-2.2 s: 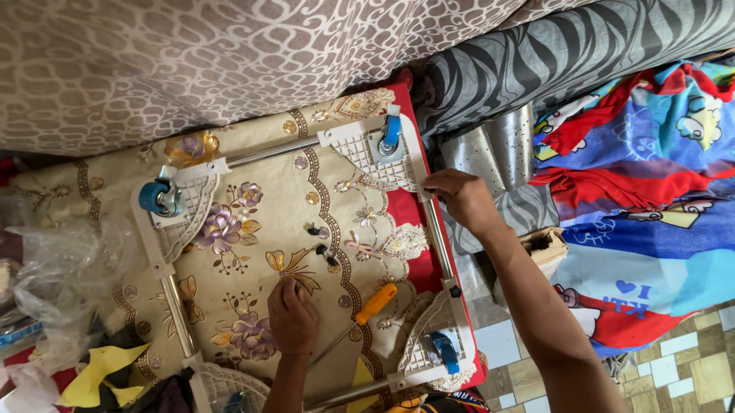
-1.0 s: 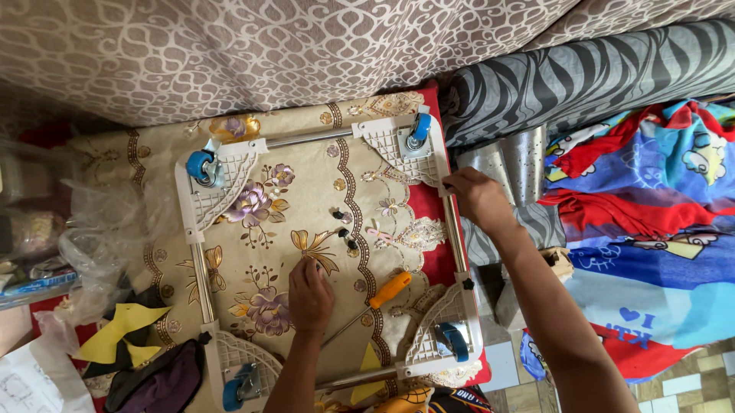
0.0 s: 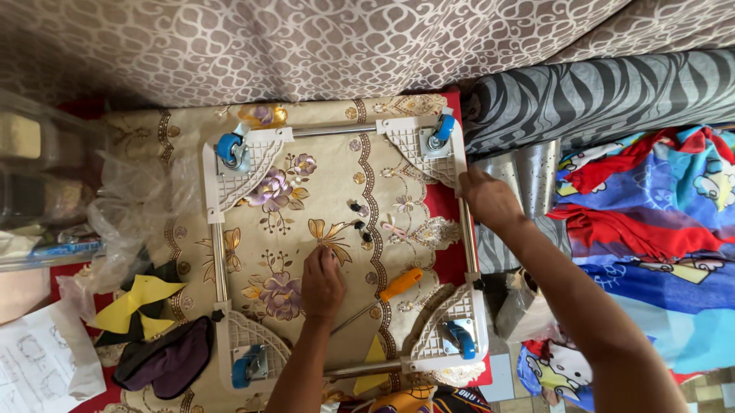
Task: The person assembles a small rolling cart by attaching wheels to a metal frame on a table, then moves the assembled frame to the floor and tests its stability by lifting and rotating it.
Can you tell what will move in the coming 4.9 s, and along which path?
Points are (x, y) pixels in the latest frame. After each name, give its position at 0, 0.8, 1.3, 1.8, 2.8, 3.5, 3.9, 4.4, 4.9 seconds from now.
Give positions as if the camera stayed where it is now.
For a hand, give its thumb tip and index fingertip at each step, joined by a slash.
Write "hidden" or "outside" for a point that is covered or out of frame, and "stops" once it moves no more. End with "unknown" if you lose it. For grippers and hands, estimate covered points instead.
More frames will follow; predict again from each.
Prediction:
left hand: (334, 259)/(326, 247) (336, 262)/(327, 249) (336, 264)/(328, 250) (336, 264)/(327, 250) (332, 260)/(323, 249) (209, 228)/(203, 216) (218, 224)/(205, 220) (215, 222)/(203, 221) (215, 227)/(197, 218)
right hand: (467, 191)/(468, 185) (455, 176)/(475, 191) (470, 187)/(481, 189) (455, 184)/(477, 193) (445, 199)/(471, 199) (403, 299)/(407, 238) stops

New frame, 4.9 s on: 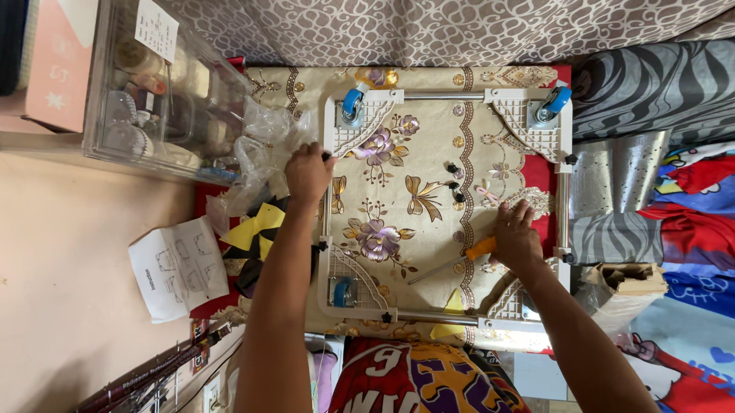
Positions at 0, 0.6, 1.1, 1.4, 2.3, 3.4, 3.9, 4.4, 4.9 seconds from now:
black star knob screw: (451, 168) (451, 168) (451, 168) (451, 168) (451, 168) (451, 168) (450, 167) (401, 96) (399, 92)
left hand: (331, 162)/(318, 151) (324, 173)/(323, 143) (331, 160)/(317, 149) (335, 155)/(318, 154) (333, 151)/(321, 160) (329, 156)/(332, 151) (445, 178)/(453, 174) (408, 99)/(407, 90) (403, 95)/(400, 91)
right hand: (491, 264)/(505, 204) (492, 261)/(506, 201) (493, 262)/(507, 202) (494, 262)/(508, 202) (493, 263)/(509, 202) (491, 263)/(507, 203) (491, 260)/(506, 202) (489, 212)/(506, 180) (473, 228)/(479, 168)

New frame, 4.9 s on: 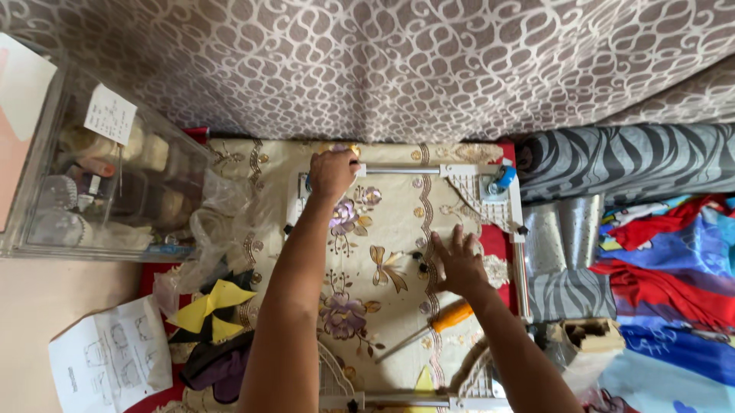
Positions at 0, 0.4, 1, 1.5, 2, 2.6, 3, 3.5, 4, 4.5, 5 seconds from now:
black star knob screw: (417, 255) (417, 255) (417, 255) (417, 255) (417, 255) (417, 255) (417, 255) (417, 255) (417, 255) (415, 253) (427, 184)
left hand: (358, 167)/(354, 162) (355, 168)/(352, 163) (359, 166)/(351, 152) (356, 167)/(353, 152) (347, 172)/(352, 160) (359, 162)/(357, 158) (361, 167)/(353, 153) (360, 160)/(356, 156) (357, 162)/(360, 160) (405, 260)/(419, 253) (431, 191)/(431, 183)

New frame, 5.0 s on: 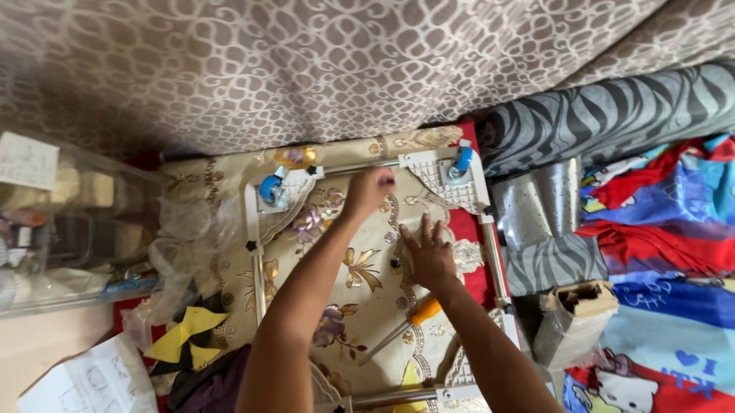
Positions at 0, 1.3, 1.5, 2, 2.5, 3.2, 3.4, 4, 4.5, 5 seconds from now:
black star knob screw: (389, 180) (411, 154) (410, 155) (410, 156) (410, 155) (411, 153) (410, 154) hidden hidden hidden
left hand: (395, 186)/(393, 178) (412, 160)/(403, 153) (409, 161)/(406, 155) (411, 164)/(404, 157) (403, 158)/(411, 156) (403, 170)/(408, 137) (399, 163)/(413, 145) (401, 169)/(415, 156) (411, 159)/(398, 143) (408, 159)/(402, 133)

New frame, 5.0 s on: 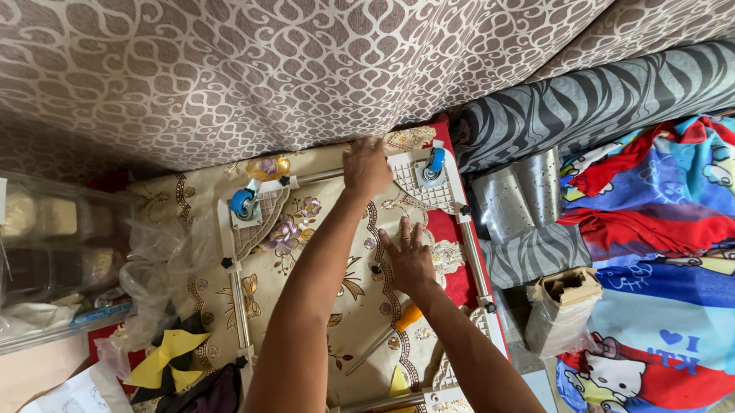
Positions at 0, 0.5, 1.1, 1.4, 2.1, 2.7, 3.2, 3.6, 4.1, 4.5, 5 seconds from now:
black star knob screw: (376, 270) (376, 270) (376, 270) (376, 270) (375, 305) (435, 401) (443, 401) (447, 389) (445, 390) (440, 379) (442, 387)
left hand: (385, 163)/(378, 136) (387, 165)/(394, 162) (381, 161)/(391, 157) (376, 159)/(385, 141) (381, 313)/(378, 306) (438, 411)/(435, 397) (448, 407)/(445, 398) (447, 394)/(450, 387) (451, 398)/(445, 389) (442, 392)/(437, 370) (451, 395)/(441, 381)
right hand: (390, 292)/(381, 230) (389, 293)/(381, 230) (390, 291)/(381, 229) (391, 290)/(382, 231) (458, 305)/(457, 283) (507, 378)/(507, 372) outside/(465, 407) outside/(460, 400) stops

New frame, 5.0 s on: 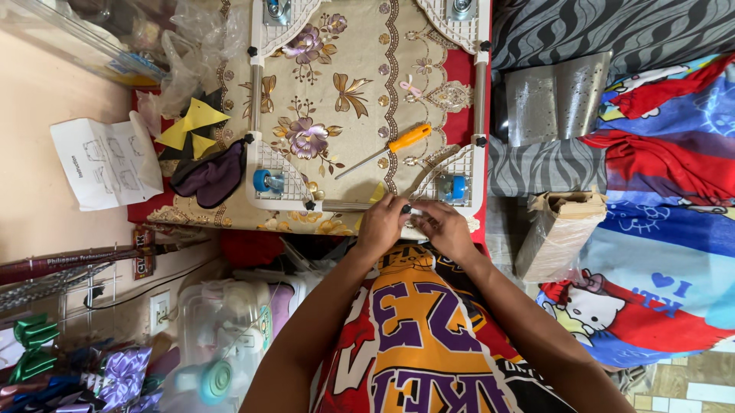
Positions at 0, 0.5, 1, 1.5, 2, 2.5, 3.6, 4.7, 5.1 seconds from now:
purple and black cloth: (211, 174) (211, 174) (211, 174) (211, 174) (211, 174) (211, 174) (200, 167) (182, 161) (311, 116)
left hand: (411, 214)/(405, 200) (403, 209)/(405, 197) (390, 214)/(401, 184) (385, 210)/(396, 185) (377, 209)/(383, 190) (366, 205)/(365, 201) (219, 157)/(211, 142) (169, 158)/(164, 159) (282, 79)/(286, 72)
right hand: (416, 224)/(414, 204) (417, 221)/(415, 204) (421, 218)/(418, 201) (424, 221)/(420, 215) (410, 221)/(402, 201) (397, 214)/(400, 202) (393, 212)/(408, 207) (377, 171)/(378, 176) (342, 129)/(350, 83)

